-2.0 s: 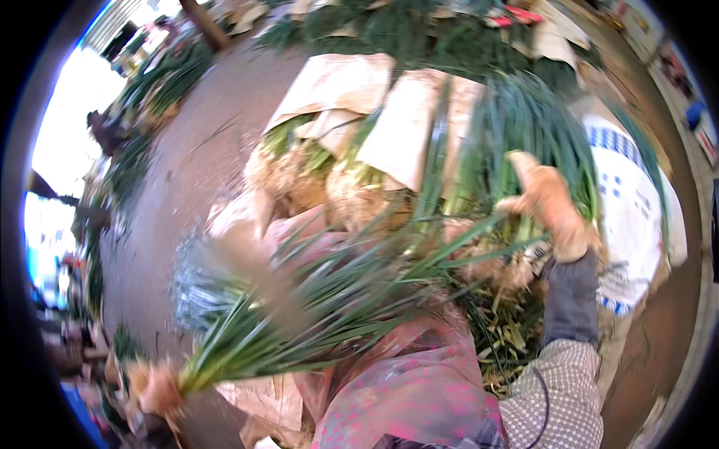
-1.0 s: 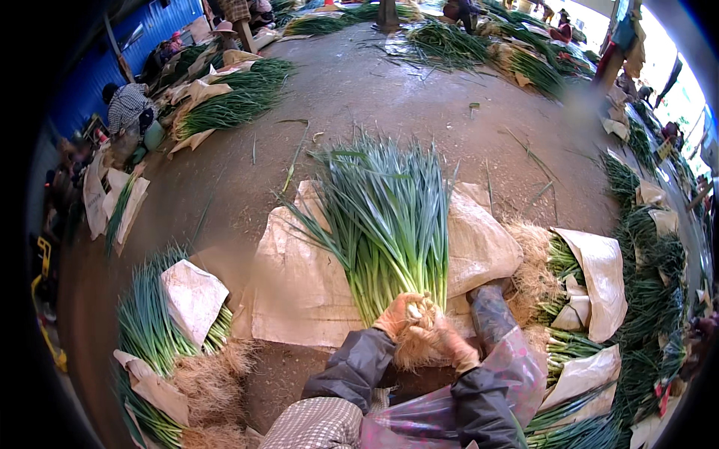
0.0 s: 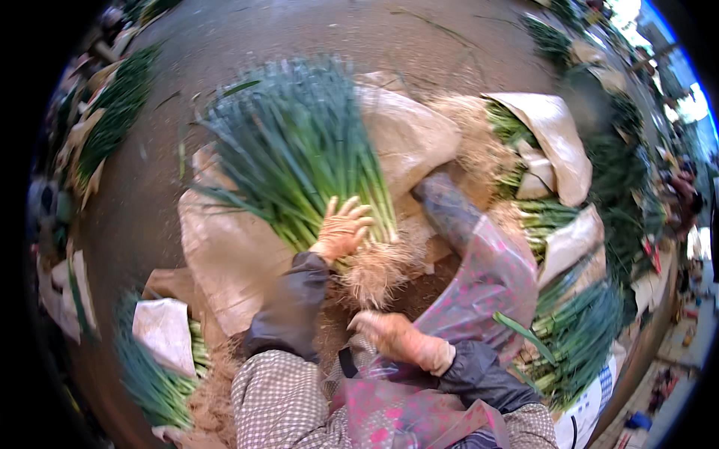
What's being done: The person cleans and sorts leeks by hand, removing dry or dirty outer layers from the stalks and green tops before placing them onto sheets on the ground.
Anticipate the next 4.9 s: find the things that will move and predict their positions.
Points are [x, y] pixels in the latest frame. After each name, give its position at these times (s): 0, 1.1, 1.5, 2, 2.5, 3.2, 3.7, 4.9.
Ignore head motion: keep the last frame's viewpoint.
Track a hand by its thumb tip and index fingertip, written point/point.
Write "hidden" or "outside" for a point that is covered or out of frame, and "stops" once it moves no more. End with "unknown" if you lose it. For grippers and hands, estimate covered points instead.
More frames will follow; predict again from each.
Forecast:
bunch of leeks: hidden [589, 377] [589, 373] [571, 376] [569, 363] [557, 355] [549, 351] [561, 364]
left hand: [362, 230]/[369, 223] [525, 383]/[538, 382] [530, 383]/[533, 379] [514, 393]/[518, 387] [519, 377]/[520, 375] [508, 359]/[506, 368] [502, 358]/[503, 366] [515, 377]/[515, 376]
right hand: [366, 326]/[361, 313] [543, 413]/[553, 423] [550, 399]/[547, 402] [546, 399]/[545, 386] [497, 398]/[492, 407] [516, 380]/[503, 375] [518, 365]/[515, 356] [460, 439]/[469, 438]

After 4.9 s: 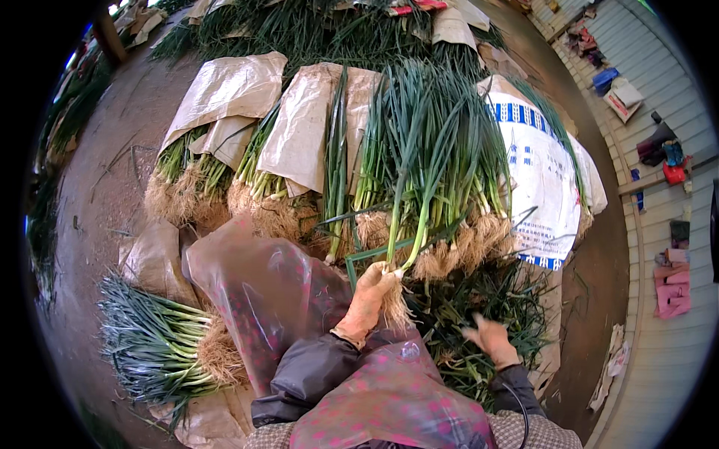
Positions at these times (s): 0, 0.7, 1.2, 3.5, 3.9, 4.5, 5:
bunch of leeks: [413, 202] [406, 221] [406, 219] [389, 191] [388, 194] [385, 204] [391, 207]
left hand: [390, 273]/[391, 270] [397, 282]/[387, 276] [390, 282]/[376, 252] [356, 269]/[371, 270] [356, 271]/[368, 263] [361, 273]/[370, 271] [348, 266]/[363, 263]
right hand: [462, 338]/[475, 321] [409, 276]/[408, 264] [412, 272]/[400, 277] [398, 271]/[390, 276] [372, 279]/[368, 275] [393, 317]/[385, 304] [386, 329]/[376, 328]

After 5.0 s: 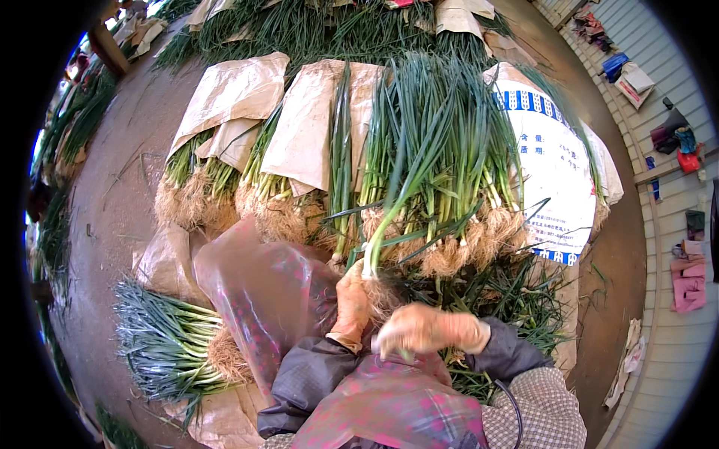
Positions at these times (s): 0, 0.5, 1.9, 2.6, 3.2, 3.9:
bunch of leeks: [399, 202] [360, 205] [352, 207] [353, 205] [361, 207] [359, 214]
left hand: [356, 264]/[371, 261] [387, 289]/[396, 278] [370, 272]/[378, 267] stops
right hand: [393, 329]/[382, 328] [445, 323]/[442, 300] [440, 293]/[449, 279] [463, 202]/[452, 197] [398, 266]/[384, 269] [411, 277]/[405, 291]

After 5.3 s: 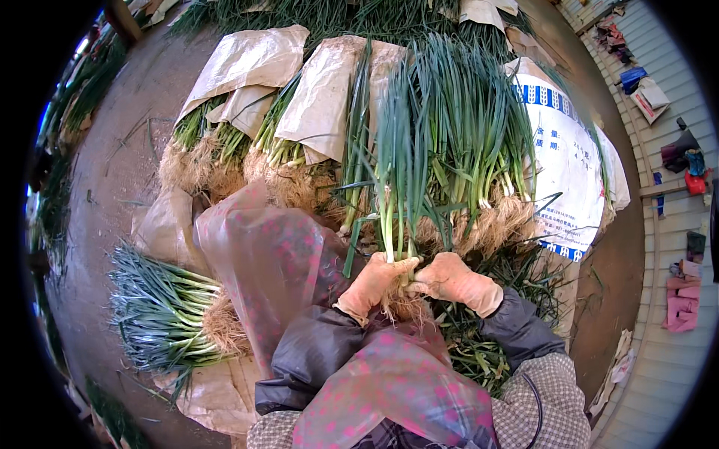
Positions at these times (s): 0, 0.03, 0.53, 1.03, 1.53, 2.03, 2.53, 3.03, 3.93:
bunch of leeks: [398, 196] [398, 197] [363, 200] [365, 189] [353, 178] [375, 193] [378, 202] [371, 203] [390, 199]
left hand: [414, 256]/[418, 260] [409, 255]/[413, 259] [398, 249]/[405, 250] [405, 267]/[420, 269] [390, 255]/[395, 251] [415, 267]/[422, 261] [408, 267]/[406, 260] [400, 264]/[395, 258] [405, 257]/[408, 256]
right hand: [410, 288]/[425, 284] [410, 289]/[426, 284] [467, 337]/[480, 320] [452, 263]/[447, 267] [464, 184]/[466, 191] [437, 234]/[439, 238] [457, 301]/[465, 307] [445, 277]/[436, 285] [410, 263]/[417, 261]

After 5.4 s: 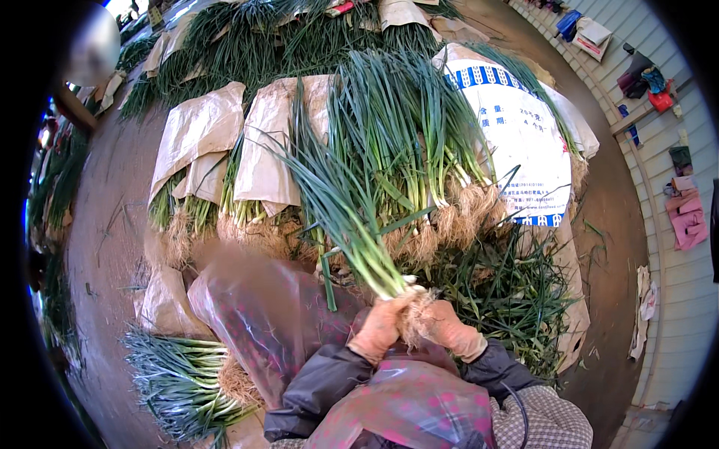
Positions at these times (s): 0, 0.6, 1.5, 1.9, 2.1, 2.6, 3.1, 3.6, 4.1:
bunch of leeks: [354, 230] [322, 227] [328, 230] [347, 226] [348, 227] [339, 234] [340, 231] [334, 228] [338, 225]
left hand: [405, 295]/[406, 280] [364, 292]/[369, 289] [377, 289]/[394, 276] [390, 294]/[400, 289] [389, 309]/[392, 295] [368, 304]/[380, 287] [369, 302]/[377, 291] [370, 297]/[369, 283] [370, 294]/[369, 285]
right hand: [413, 325]/[411, 315] [426, 229]/[421, 242] [429, 253]/[430, 247] [411, 236]/[401, 252] [388, 222]/[386, 235] [410, 247]/[397, 250] [399, 243]/[397, 243] [384, 267]/[388, 247] [423, 293]/[413, 299]

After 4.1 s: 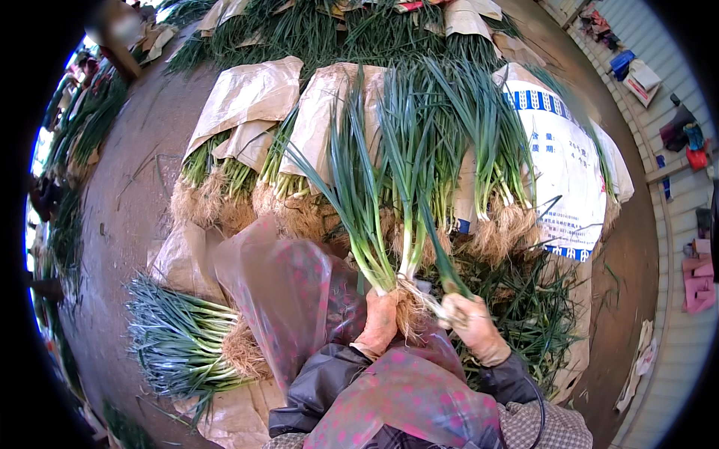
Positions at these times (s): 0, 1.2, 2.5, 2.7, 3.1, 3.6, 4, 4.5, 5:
bunch of leeks: [384, 213] [379, 215] [380, 217] [374, 214] [386, 208] [375, 215] [331, 214] [377, 217] [358, 223]
left hand: [401, 288]/[401, 278] [384, 287]/[395, 280] [399, 282]/[399, 272] [393, 281]/[400, 274] [406, 290]/[415, 282] [400, 297]/[414, 285] [372, 283]/[375, 266] [409, 296]/[414, 283] [391, 292]/[397, 279]
right hand: [455, 296]/[444, 301] [448, 306]/[450, 275] [413, 287]/[409, 284] [488, 255]/[484, 243] [408, 272]/[401, 266] [414, 253]/[411, 247] [407, 256]/[408, 248] [399, 220]/[396, 225] [429, 252]/[414, 258]

